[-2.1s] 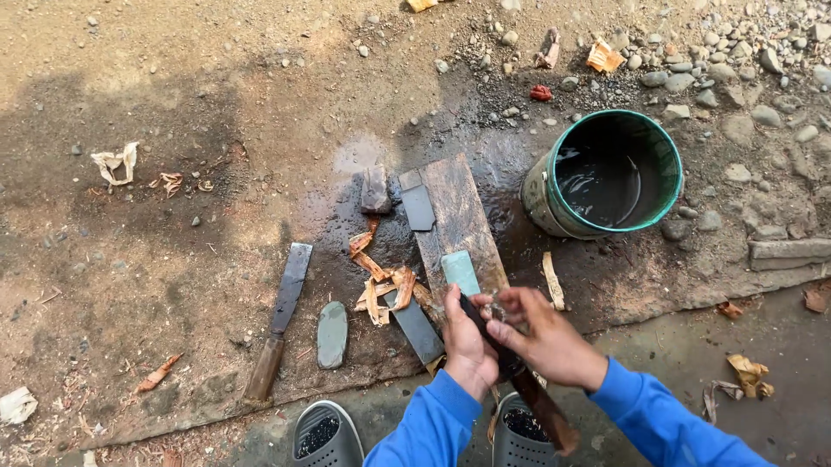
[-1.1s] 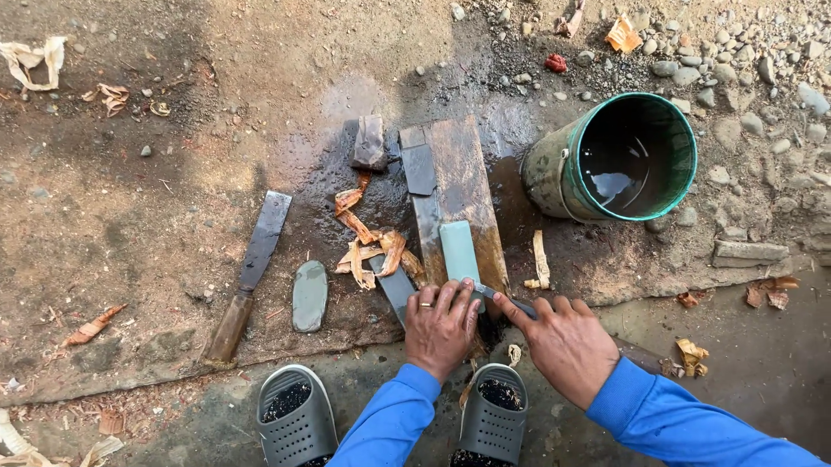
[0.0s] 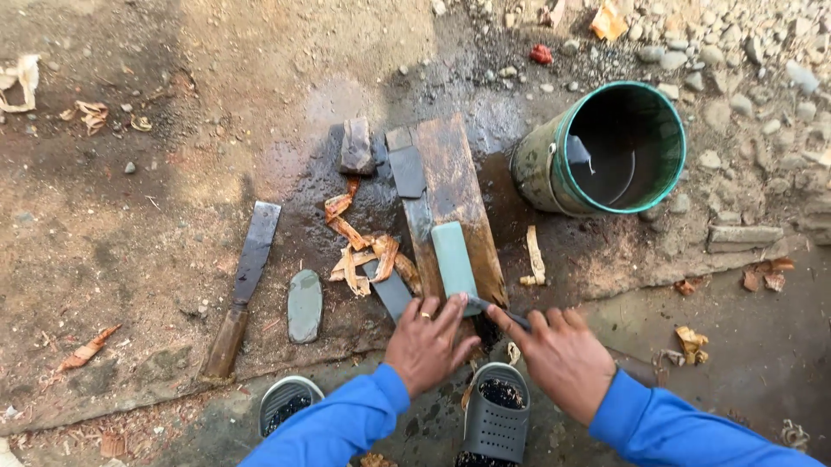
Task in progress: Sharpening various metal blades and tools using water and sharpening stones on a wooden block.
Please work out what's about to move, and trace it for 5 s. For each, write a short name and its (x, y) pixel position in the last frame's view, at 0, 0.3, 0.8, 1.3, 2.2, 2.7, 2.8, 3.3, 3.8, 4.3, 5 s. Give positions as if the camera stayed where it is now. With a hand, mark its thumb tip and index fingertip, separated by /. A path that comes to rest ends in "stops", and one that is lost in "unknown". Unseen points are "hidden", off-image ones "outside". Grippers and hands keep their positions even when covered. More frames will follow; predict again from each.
narrow chisel with dark wooden handle: (526, 324) (526, 307) (518, 284) (525, 283) (519, 266) (527, 317) (522, 309) (526, 288) (524, 293) (530, 311) (527, 306)
left hand: (475, 328)/(459, 283) (475, 311)/(454, 268) (482, 317)/(456, 267) (486, 296)/(454, 256) (472, 291)/(442, 252) (474, 323)/(444, 270) (476, 330)/(450, 277) (494, 309)/(461, 265) (490, 329)/(461, 274) (493, 335)/(461, 276) (477, 325)/(448, 265)
right hand: (538, 341)/(493, 292) (535, 316)/(496, 274) (529, 319)/(491, 277) (529, 299)/(496, 255) (513, 292)/(481, 253) (517, 320)/(482, 277) (517, 334)/(484, 291) (530, 307)/(497, 261) (531, 323)/(497, 279) (535, 327)/(503, 282) (521, 317)/(489, 271)

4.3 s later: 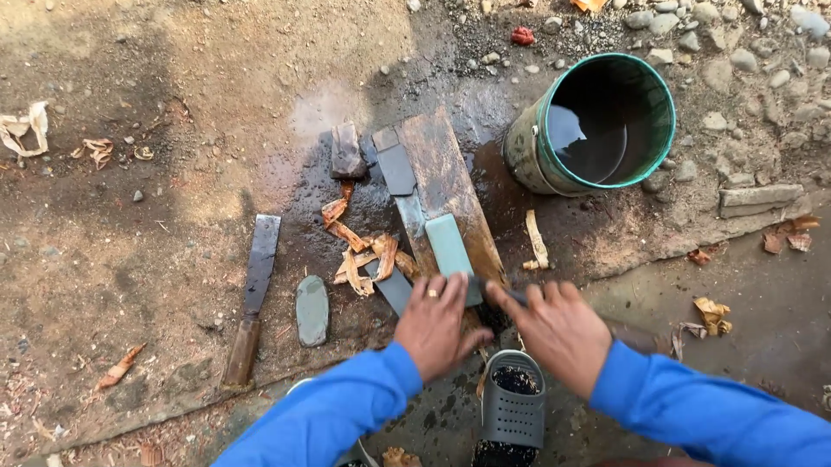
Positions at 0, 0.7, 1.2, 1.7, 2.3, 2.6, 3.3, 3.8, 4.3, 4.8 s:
narrow chisel with dark wooden handle: (522, 300) (519, 295) (511, 269) (522, 306) (508, 312) (501, 318) (445, 325) (451, 357) (509, 333) (547, 347)
left hand: (488, 327)/(454, 271) (472, 317)/(439, 261) (470, 299)/(435, 253) (476, 329)/(446, 271) (485, 282)/(460, 231) (489, 283)/(460, 233) (406, 273)/(439, 281) (450, 263)/(463, 305) (450, 229)/(481, 265) (462, 262)/(495, 260)
right hand: (528, 316)/(492, 273) (513, 306)/(478, 264) (502, 287)/(470, 253) (514, 315)/(484, 276) (503, 317)/(488, 277) (502, 319)/(486, 279) (611, 165)/(608, 152) (564, 166)/(565, 196) (508, 313)/(489, 294) (506, 309)/(485, 277)

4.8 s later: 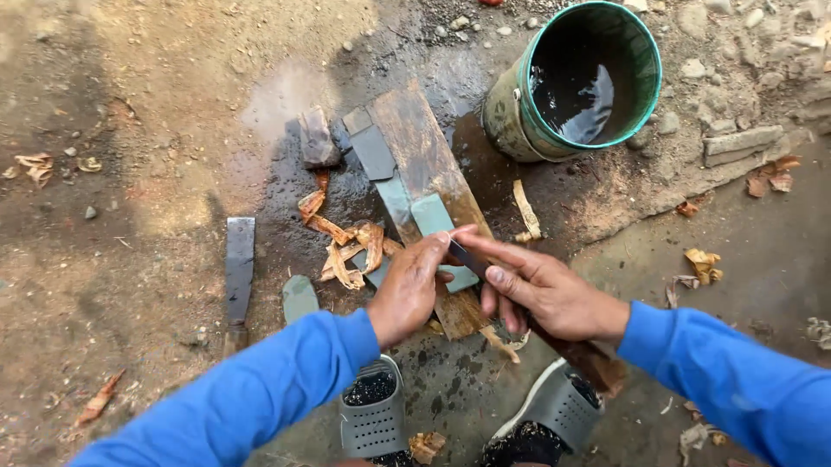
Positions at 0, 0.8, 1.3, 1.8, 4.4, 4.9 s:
narrow chisel with dark wooden handle: (535, 315) (508, 341) (526, 347) (557, 329) (458, 271) (472, 298)
left hand: (440, 237)/(472, 229) (464, 332)/(430, 219) (468, 307)/(429, 206) (469, 301)/(422, 206) (346, 320)/(279, 253) (387, 300)/(342, 205)
right hand: (491, 281)/(463, 249) (506, 296)/(490, 266) (509, 310)/(503, 276) (497, 296)/(475, 267) (425, 281)/(385, 263) (418, 279)/(398, 256)

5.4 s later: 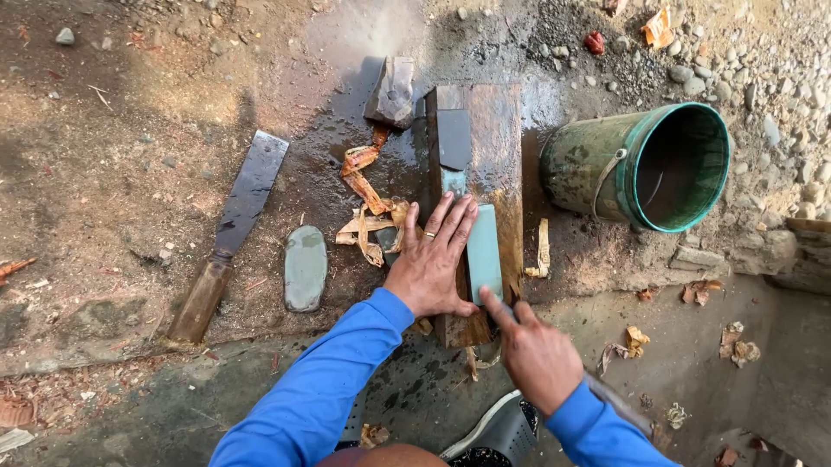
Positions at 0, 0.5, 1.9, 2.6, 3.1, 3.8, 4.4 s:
narrow chisel with dark wooden handle: (567, 366) (577, 331) (574, 372) (573, 372) (587, 336) (584, 301) (579, 327)
rectangular green and dark grey whetstone: (484, 254) (484, 254) (484, 254) (506, 265) (494, 265) stops
left hand: (475, 315)/(470, 202) (475, 317)/(473, 204) (480, 322)/(477, 206) (493, 337)/(516, 221) (487, 325)/(482, 215) (483, 331)/(475, 213) (482, 330)/(473, 214)
right hand: (513, 311)/(494, 274) (522, 299)/(499, 267) (527, 325)/(494, 281) (539, 319)/(530, 280) (531, 304)/(510, 262) (527, 274)/(508, 234) (523, 304)/(495, 259)

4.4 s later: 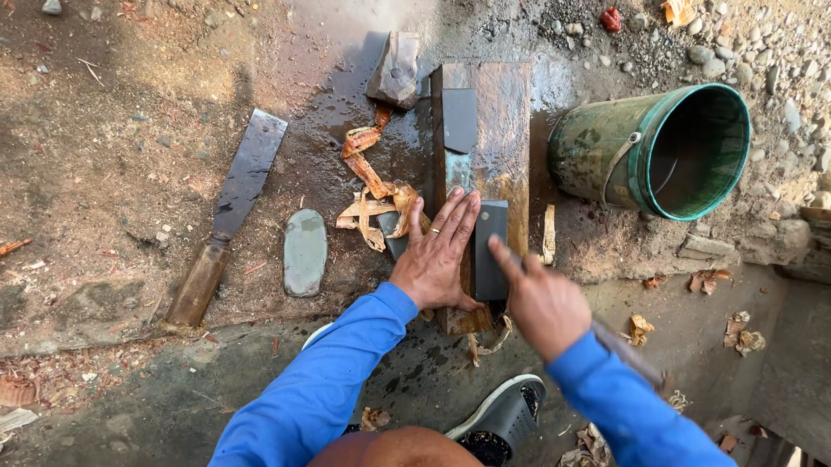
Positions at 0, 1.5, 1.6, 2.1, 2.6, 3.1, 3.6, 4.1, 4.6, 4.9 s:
narrow chisel with dark wooden handle: (576, 313) (582, 293) (573, 338) (579, 333) (580, 297) (577, 354) (585, 289) (583, 334) (585, 324) (579, 348)
right hand: (521, 290)/(493, 245) (522, 270)/(503, 230) (526, 289)/(500, 246) (528, 304)/(492, 261) (528, 274)/(502, 229) (530, 311)/(490, 263) (533, 274)/(505, 232) (537, 287)/(511, 241) (528, 294)/(500, 250) (532, 303)/(494, 259)

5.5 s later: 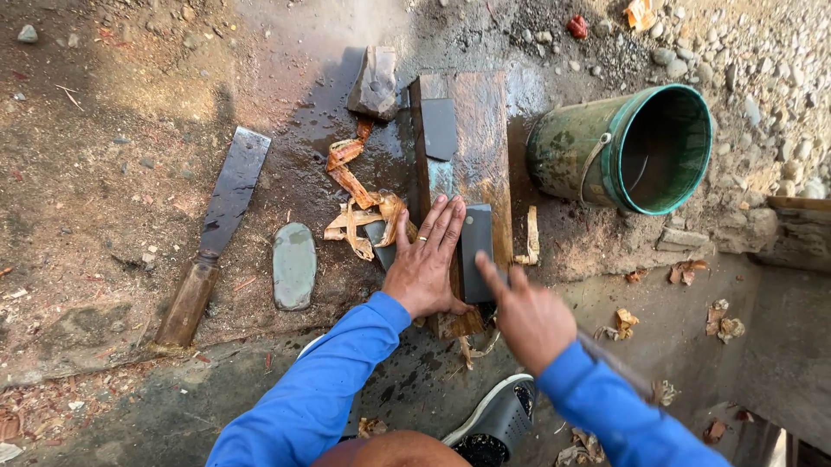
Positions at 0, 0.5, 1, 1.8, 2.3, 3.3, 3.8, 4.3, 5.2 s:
narrow chisel with dark wooden handle: (565, 324) (562, 331) (571, 265) (558, 306) (552, 315) (566, 247) (511, 357) (505, 365) (495, 366)
left hand: (471, 314)/(459, 202) (467, 316)/(456, 204) (468, 320)/(456, 205) (502, 274)/(460, 199) (490, 264)/(441, 181) (516, 206)/(468, 125) (548, 352)/(542, 329) (543, 363)/(543, 320) (524, 350)/(523, 305)
right hand: (515, 283)/(489, 241) (510, 305)/(477, 263) (516, 244)/(490, 204) (509, 280)/(513, 279) (503, 285)/(507, 289) (526, 223)/(527, 227) (525, 337)/(520, 324) (524, 342)/(513, 327) (508, 324)/(503, 323)

